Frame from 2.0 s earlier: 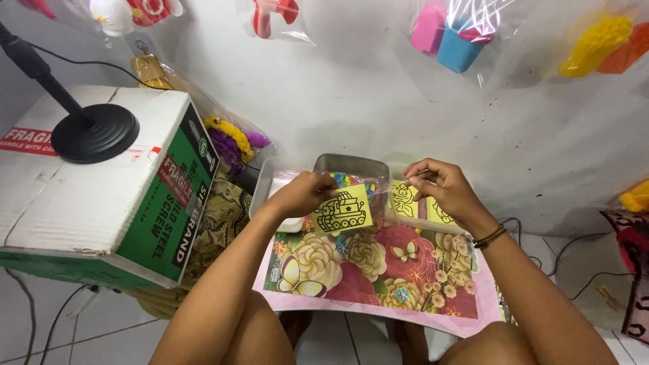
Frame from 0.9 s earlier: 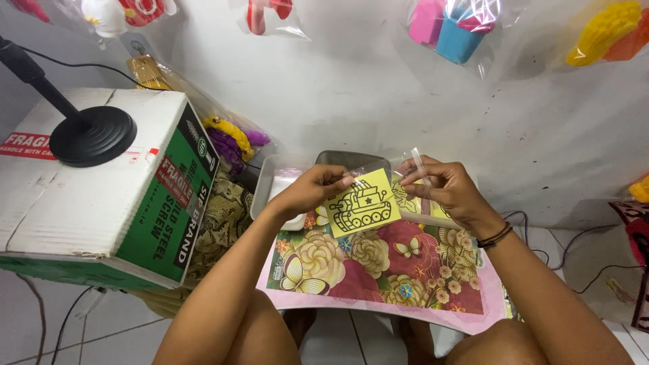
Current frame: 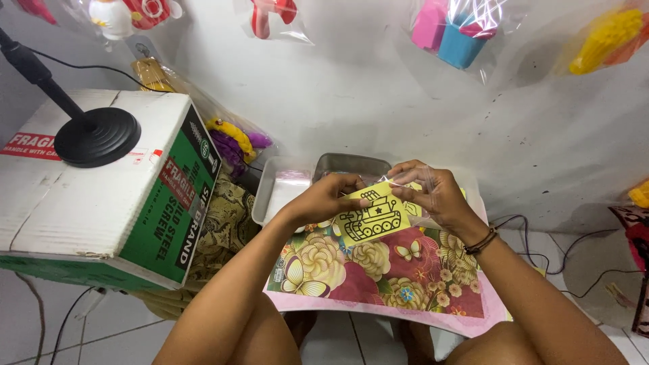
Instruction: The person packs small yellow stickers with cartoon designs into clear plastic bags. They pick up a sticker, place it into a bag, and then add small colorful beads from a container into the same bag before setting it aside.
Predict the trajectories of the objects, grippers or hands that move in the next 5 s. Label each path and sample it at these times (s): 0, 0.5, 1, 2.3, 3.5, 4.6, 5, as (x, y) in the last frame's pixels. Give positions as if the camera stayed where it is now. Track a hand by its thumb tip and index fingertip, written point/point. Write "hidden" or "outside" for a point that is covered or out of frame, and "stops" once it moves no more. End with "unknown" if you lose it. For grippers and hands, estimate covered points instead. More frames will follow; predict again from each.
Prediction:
yellow tank sticker: (372, 214) (370, 209) (371, 207) (367, 202) (328, 184) (318, 194) (316, 194)
clear plastic bag: (382, 208) (381, 204) (381, 203) (377, 198) (337, 176) (327, 186) (324, 186)
left hand: (367, 204)/(365, 201) (366, 200)/(363, 197) (366, 212)/(365, 195) (357, 211)/(355, 193) (315, 182)/(314, 181) (311, 189)/(307, 189) (308, 191)/(305, 190)
right hand: (393, 193)/(393, 186) (400, 192)/(397, 187) (399, 198)/(397, 194) (405, 186)/(399, 195) (395, 192)/(389, 188) (344, 206)/(354, 206) (343, 203)/(353, 208)

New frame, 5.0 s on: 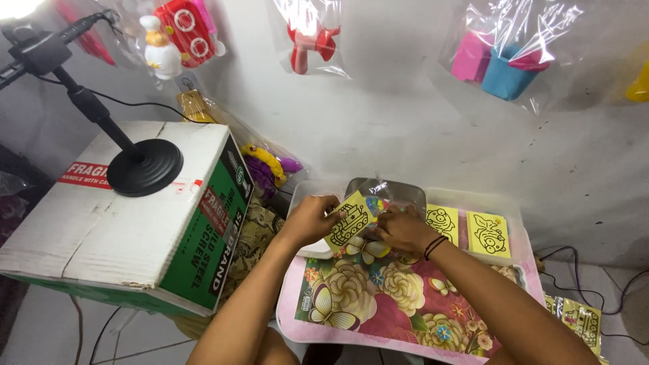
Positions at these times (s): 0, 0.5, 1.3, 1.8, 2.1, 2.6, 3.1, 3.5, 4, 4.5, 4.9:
yellow tank sticker: (348, 220) (345, 219) (378, 244) (396, 247) (411, 246) (418, 249) (415, 247) (417, 242) (415, 246) (388, 205) (402, 209)
clear plastic bag: (356, 212) (354, 210) (388, 233) (405, 240) (420, 241) (426, 246) (423, 248) (426, 243) (425, 244) (397, 197) (406, 197)
small packet of colorful beads: (381, 208) (400, 204) (441, 198) (428, 222) (418, 228) (419, 233) (414, 242) (418, 233) (404, 240) (377, 206) (389, 217)
left hand: (340, 217)/(336, 216) (337, 216)/(335, 213) (367, 234)/(362, 236) (386, 229)/(382, 237) (402, 224)/(397, 236) (420, 239)/(414, 242) (412, 231)/(410, 222) (407, 233)/(410, 217) (400, 237)/(401, 231) (377, 208)/(377, 201) (388, 214)/(387, 209)
right hand: (374, 228)/(383, 233) (407, 211)/(406, 203) (450, 196)/(451, 188) (446, 218)/(441, 210) (437, 227)/(436, 222) (430, 235)/(442, 208) (429, 243)/(431, 233) (431, 233)/(429, 225) (442, 220)/(437, 213) (462, 219)/(461, 196) (431, 228)/(424, 222)

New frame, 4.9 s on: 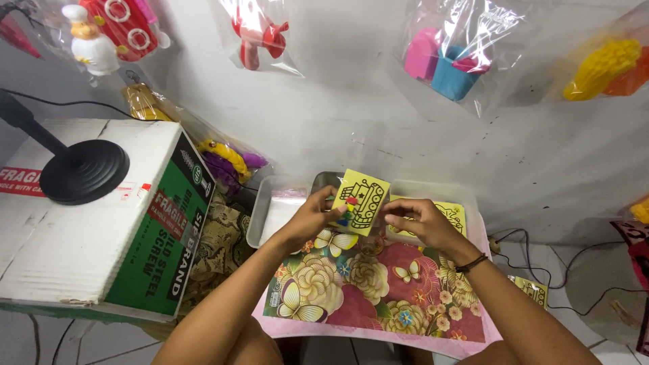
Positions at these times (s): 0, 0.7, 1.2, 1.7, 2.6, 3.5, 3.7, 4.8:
yellow tank sticker: (359, 202) (359, 196) (362, 194) (373, 212) (371, 218) (372, 220) (375, 221) (389, 212)
clear plastic bag: (362, 190) (360, 183) (363, 181) (376, 200) (371, 213) (372, 218) (375, 219) (387, 212)
small packet of colorful beads: (347, 210) (350, 206) (353, 205) (362, 222) (362, 229) (364, 232) (366, 233) (379, 223)
left hand: (345, 207)/(344, 203) (347, 201)/(351, 189) (350, 202)/(352, 188) (359, 218)/(361, 208) (354, 194)/(350, 189) (348, 188)/(345, 195) (350, 192)/(349, 186) (356, 198)/(352, 183)
right hand: (388, 219)/(382, 213) (384, 210)/(379, 203) (375, 222)/(379, 199) (396, 189)/(389, 187) (394, 200)/(406, 172) (396, 196)/(390, 195) (398, 197)/(391, 198) (404, 201)/(401, 193)

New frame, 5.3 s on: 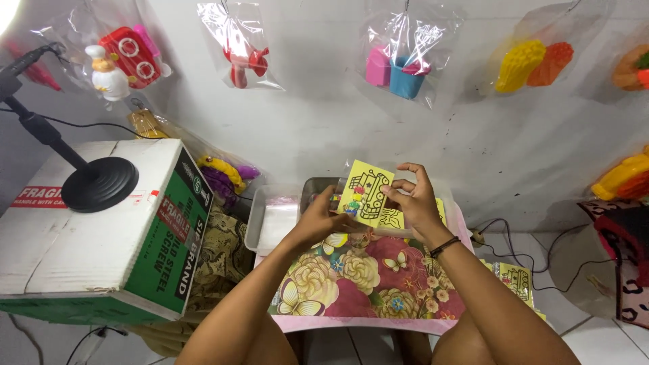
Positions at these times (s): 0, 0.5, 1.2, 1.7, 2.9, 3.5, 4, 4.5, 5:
yellow tank sticker: (366, 194) (358, 203) (356, 208) (364, 216) (388, 201) (527, 235) (536, 348) (497, 322) (476, 279)
clear plastic bag: (365, 193) (357, 201) (356, 207) (364, 216) (387, 200) (524, 234) (533, 346) (495, 321) (476, 279)
small packet of colorful beads: (355, 199) (347, 208) (346, 212) (356, 227) (379, 209) (520, 246) (533, 355) hidden hidden
left hand: (350, 217)/(348, 195) (359, 219)/(342, 191) (364, 212)/(335, 192) (344, 192)/(331, 183) (347, 207)/(345, 181) (334, 236)/(342, 209) (323, 236)/(330, 212) (320, 233)/(324, 213) (308, 232)/(320, 208)
right hand: (384, 187)/(399, 170) (373, 208)/(378, 179) (373, 211)/(371, 186) (384, 209)/(383, 181) (408, 193)/(414, 165) (549, 222)/(550, 215) (558, 346)/(555, 336) (508, 332)/(507, 308) (482, 284)/(484, 269)

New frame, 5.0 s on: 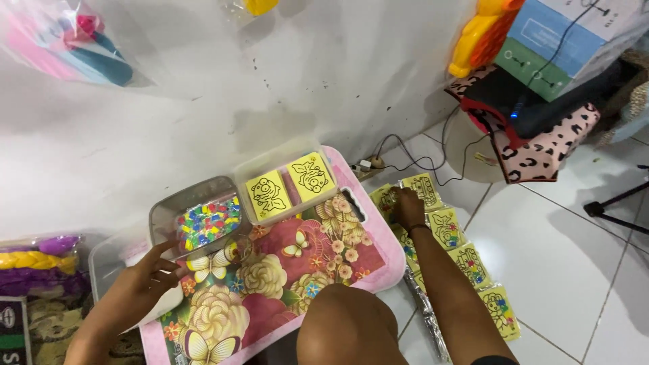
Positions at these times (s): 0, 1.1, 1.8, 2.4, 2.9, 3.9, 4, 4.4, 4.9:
clear plastic bag: hidden (173, 259) (173, 259) (172, 263) (145, 244) (196, 236) (196, 238) (198, 241) (186, 243)
left hand: (172, 279)/(177, 242) (177, 269)/(178, 262) (192, 275)/(181, 283) (190, 277)/(175, 274) (127, 248)/(133, 249) (182, 251)/(174, 233) (183, 250)/(187, 247) (186, 255)/(187, 253) (175, 254)/(174, 256)
right hand: (398, 205)/(393, 190) (264, 226)/(269, 222) (296, 244)/(291, 230) (290, 242)/(291, 239) (248, 242)/(249, 233) (217, 231)/(217, 233) (214, 231)/(214, 232) (206, 229)/(207, 231) (188, 225)/(192, 230)

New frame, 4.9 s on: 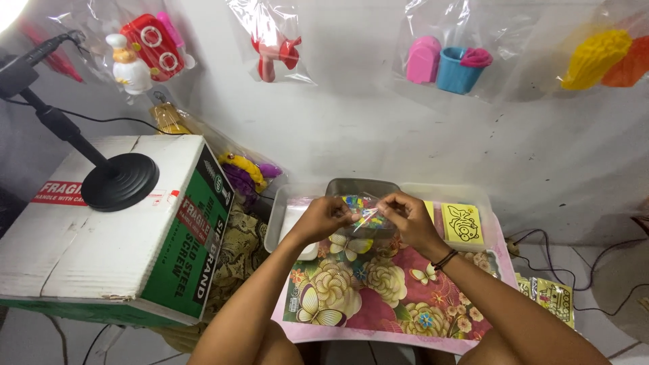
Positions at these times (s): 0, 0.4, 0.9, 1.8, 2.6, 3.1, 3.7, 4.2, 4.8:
clear plastic bag: (367, 218) (363, 225) (379, 247) (361, 243) (356, 239) (365, 234) (374, 227) (377, 235) (378, 237)
yellow fish sticker: (462, 223) (462, 223) (462, 223) (462, 223) (426, 186) (408, 192) (423, 204) (428, 216) (428, 224)
left hand: (355, 221)/(349, 221) (358, 227)/(355, 227) (363, 239)/(359, 237) (343, 239)/(339, 237) (339, 244)/(339, 236) (350, 243)/(346, 233) (358, 236)/(356, 228) (361, 236)/(358, 231) (367, 239)/(360, 236)
right hand: (381, 206)/(379, 211) (371, 217)/(363, 223) (388, 233)/(377, 238) (449, 227)/(448, 221) (451, 190)/(444, 183) (436, 194)/(423, 178) (435, 192)/(437, 168) (434, 199)/(427, 178) (432, 205)/(426, 180)

